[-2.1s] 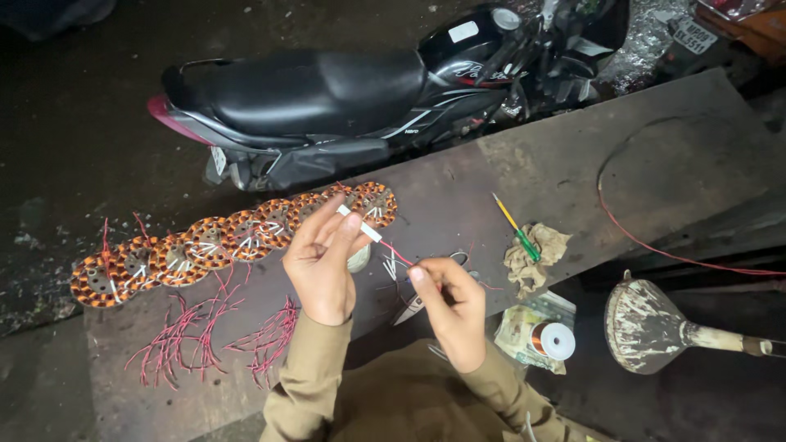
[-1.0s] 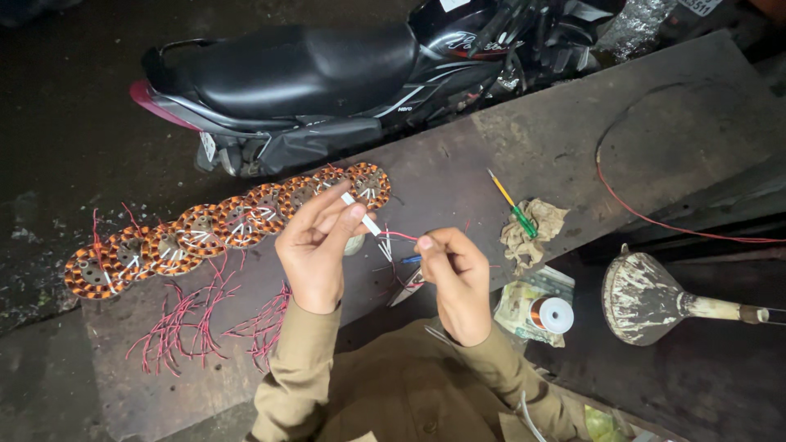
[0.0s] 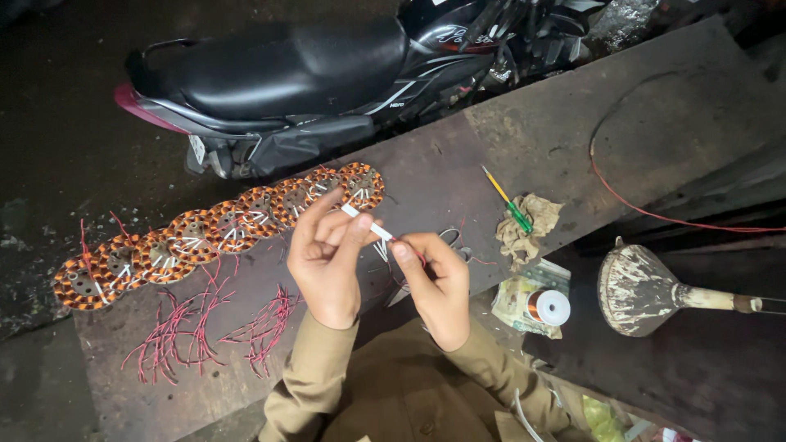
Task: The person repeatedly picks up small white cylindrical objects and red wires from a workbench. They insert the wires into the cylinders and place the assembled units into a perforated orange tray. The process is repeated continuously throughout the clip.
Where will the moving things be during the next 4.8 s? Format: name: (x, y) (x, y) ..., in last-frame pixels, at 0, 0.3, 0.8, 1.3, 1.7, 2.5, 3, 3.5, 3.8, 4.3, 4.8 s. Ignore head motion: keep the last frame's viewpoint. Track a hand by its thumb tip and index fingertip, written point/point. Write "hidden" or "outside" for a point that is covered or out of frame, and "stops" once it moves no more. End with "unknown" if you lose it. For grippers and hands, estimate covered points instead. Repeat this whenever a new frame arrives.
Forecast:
white insulating sleeve: (367, 223) (405, 236) (404, 228) (379, 236) stops
short red wire: (400, 247) (407, 238) (406, 241) (376, 248) hidden hidden hidden hidden hidden hidden hidden
pair of red wires: hidden hidden hidden hidden (270, 307) (300, 265) (343, 255) (380, 264) (388, 269) (428, 244) (431, 244)
left hand: (362, 223)/(338, 192) (404, 239)/(368, 193) (333, 230)/(322, 214) (292, 311)/(273, 304) (279, 294)/(272, 295) (301, 268)/(301, 264) (324, 269)/(327, 263) (353, 240)/(359, 238) (223, 207)/(193, 188) (354, 222)/(351, 226) (347, 229)/(344, 223)
right hand: (399, 249)/(396, 247) (431, 244)/(416, 212) (425, 210)/(399, 215) (350, 255)/(360, 247) (340, 270)/(345, 268) (331, 271)/(324, 268) (340, 257)/(347, 262) (378, 242)/(376, 262) (398, 264)/(402, 281) (435, 254)/(434, 256) (438, 254)/(435, 257)

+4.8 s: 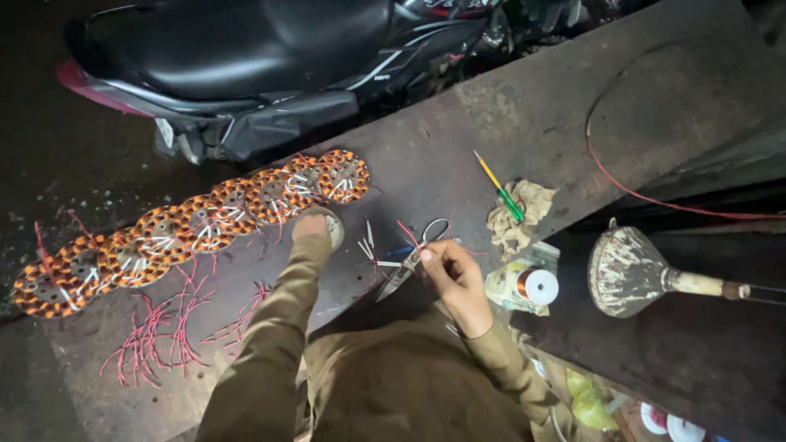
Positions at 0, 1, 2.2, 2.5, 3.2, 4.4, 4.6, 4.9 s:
pair of red wires: (418, 246) (379, 256) (378, 276) (376, 281) (390, 271) (402, 259) (403, 254) (407, 249)
pair of white insulating sleeves: hidden (332, 227) (322, 234) (327, 231) (339, 233) (346, 240) (348, 239) (352, 240)
left hand: (330, 221)/(327, 215) (331, 234)/(331, 212) (321, 240)/(309, 202) (325, 238)/(317, 201) (339, 240)/(331, 204) (347, 246)/(332, 212) (351, 246)/(334, 210) (355, 246)/(336, 212)
right hand: (425, 256)/(422, 259) (383, 267)/(382, 265) (387, 283)/(388, 279) (384, 288)/(385, 286) (394, 275)/(399, 272) (406, 264)/(409, 269) (411, 258)/(410, 263) (416, 253)/(413, 259)

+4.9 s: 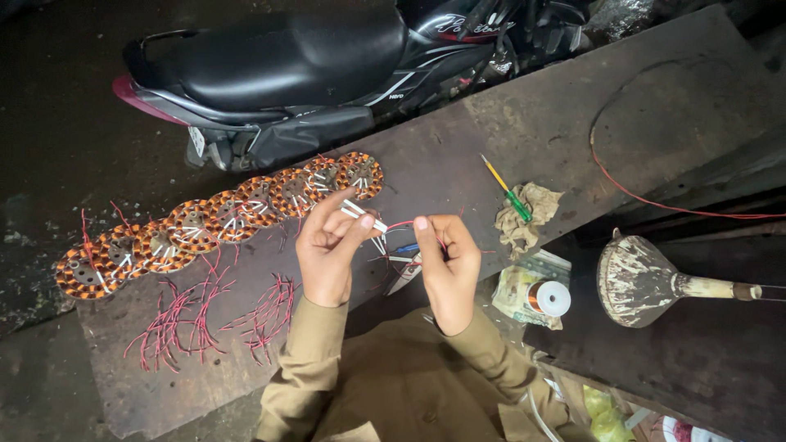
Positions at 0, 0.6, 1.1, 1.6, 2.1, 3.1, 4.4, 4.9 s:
pair of red wires: (414, 222) (398, 227) (363, 245) (343, 260) (353, 246) (340, 254) (360, 236) (398, 241)
pair of white insulating sleeves: (365, 216) (343, 206) (314, 215) (290, 226) (294, 225) (291, 226) (324, 220) (370, 209)
left hand: (367, 222)/(351, 191) (344, 213)/(329, 181) (311, 221)/(293, 183) (288, 233)/(266, 190) (292, 232)/(268, 192) (290, 232)/(266, 192) (333, 226)/(272, 174) (307, 225)/(274, 192)
right hand: (422, 225)/(419, 233) (401, 231)/(397, 222) (372, 250)/(374, 242) (351, 263)/(352, 257) (360, 255)/(359, 248) (346, 258)/(348, 253) (371, 242)/(387, 197) (397, 229)/(400, 198)

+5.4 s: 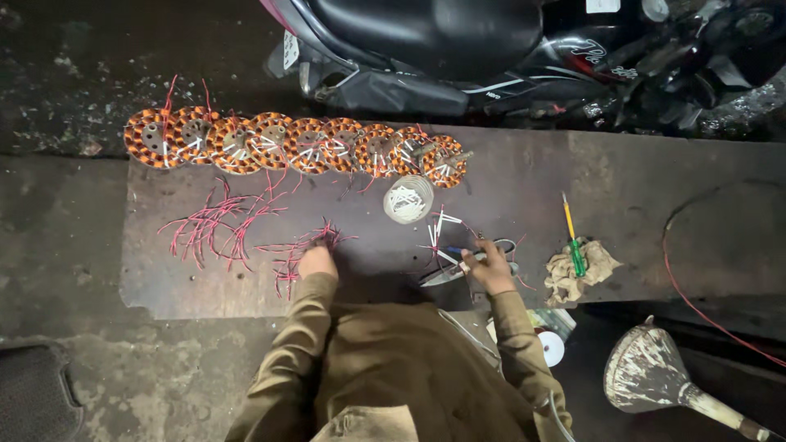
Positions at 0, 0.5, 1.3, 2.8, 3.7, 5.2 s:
second pair of red wires: (322, 243) (376, 244) (488, 249) (508, 238) (504, 256) (547, 250)
second pair of white insulating sleeves: hidden hidden hidden (448, 176) (464, 193) (507, 211)
left hand: (334, 242)/(324, 233) (380, 229)/(384, 222) (407, 149)/(402, 166) (458, 183)/(463, 174) (460, 198)/(473, 186) (475, 214)/(484, 201)
right hand: (457, 247)/(472, 234) (429, 236)/(422, 226) (489, 256)/(484, 259) (514, 250)/(510, 247) (514, 263)/(511, 261) (568, 258)/(560, 254)

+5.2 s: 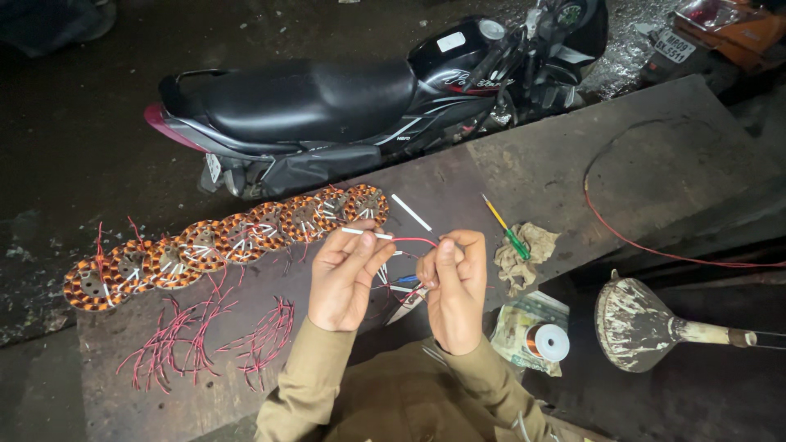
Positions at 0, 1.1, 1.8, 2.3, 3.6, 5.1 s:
second pair of red wires: (431, 243) (459, 260) (450, 258) (421, 284) hidden hidden
second pair of white insulating sleeves: (388, 225) (436, 222) (430, 237) (402, 286) hidden hidden
short red wire: hidden hidden hidden hidden (260, 302) (302, 292)
left hand: (366, 238)/(371, 225) (443, 236)/(455, 238) (444, 251)/(448, 250) (307, 335)/(268, 325) (261, 285)/(260, 281) (311, 280)/(322, 281)
right hand: (448, 243)/(444, 242) (462, 245)/(476, 226) (456, 253)/(456, 224) (407, 273)/(420, 257) (348, 266)/(344, 257) (323, 241)/(319, 231)

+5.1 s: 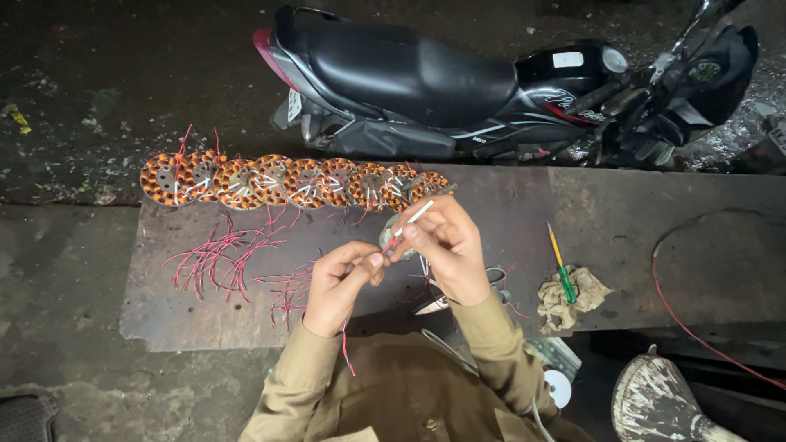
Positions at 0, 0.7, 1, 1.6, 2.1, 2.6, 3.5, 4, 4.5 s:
short red wire: (364, 266) (361, 261) (364, 260) (365, 261) (368, 260) (369, 260) (381, 266) (388, 266) (358, 277)
white insulating sleeve: (416, 216) (417, 215) (424, 237) (435, 238) (439, 240) (440, 241) (445, 234) (437, 246) (388, 229)
left hand: (376, 259)/(384, 263) (373, 257)/(381, 260) (375, 259)/(380, 257) (380, 260)/(379, 251) (381, 259)/(380, 251) (382, 259)/(380, 254) (393, 267)/(391, 257) (395, 264)/(399, 257) (373, 250)/(377, 240)
right hand: (409, 229)/(409, 218) (412, 229)/(410, 219) (408, 239)/(409, 237) (422, 246)/(430, 236) (427, 246)/(431, 239) (429, 249)/(430, 239) (436, 237)/(440, 237) (430, 255)/(430, 250) (422, 237)/(420, 232)

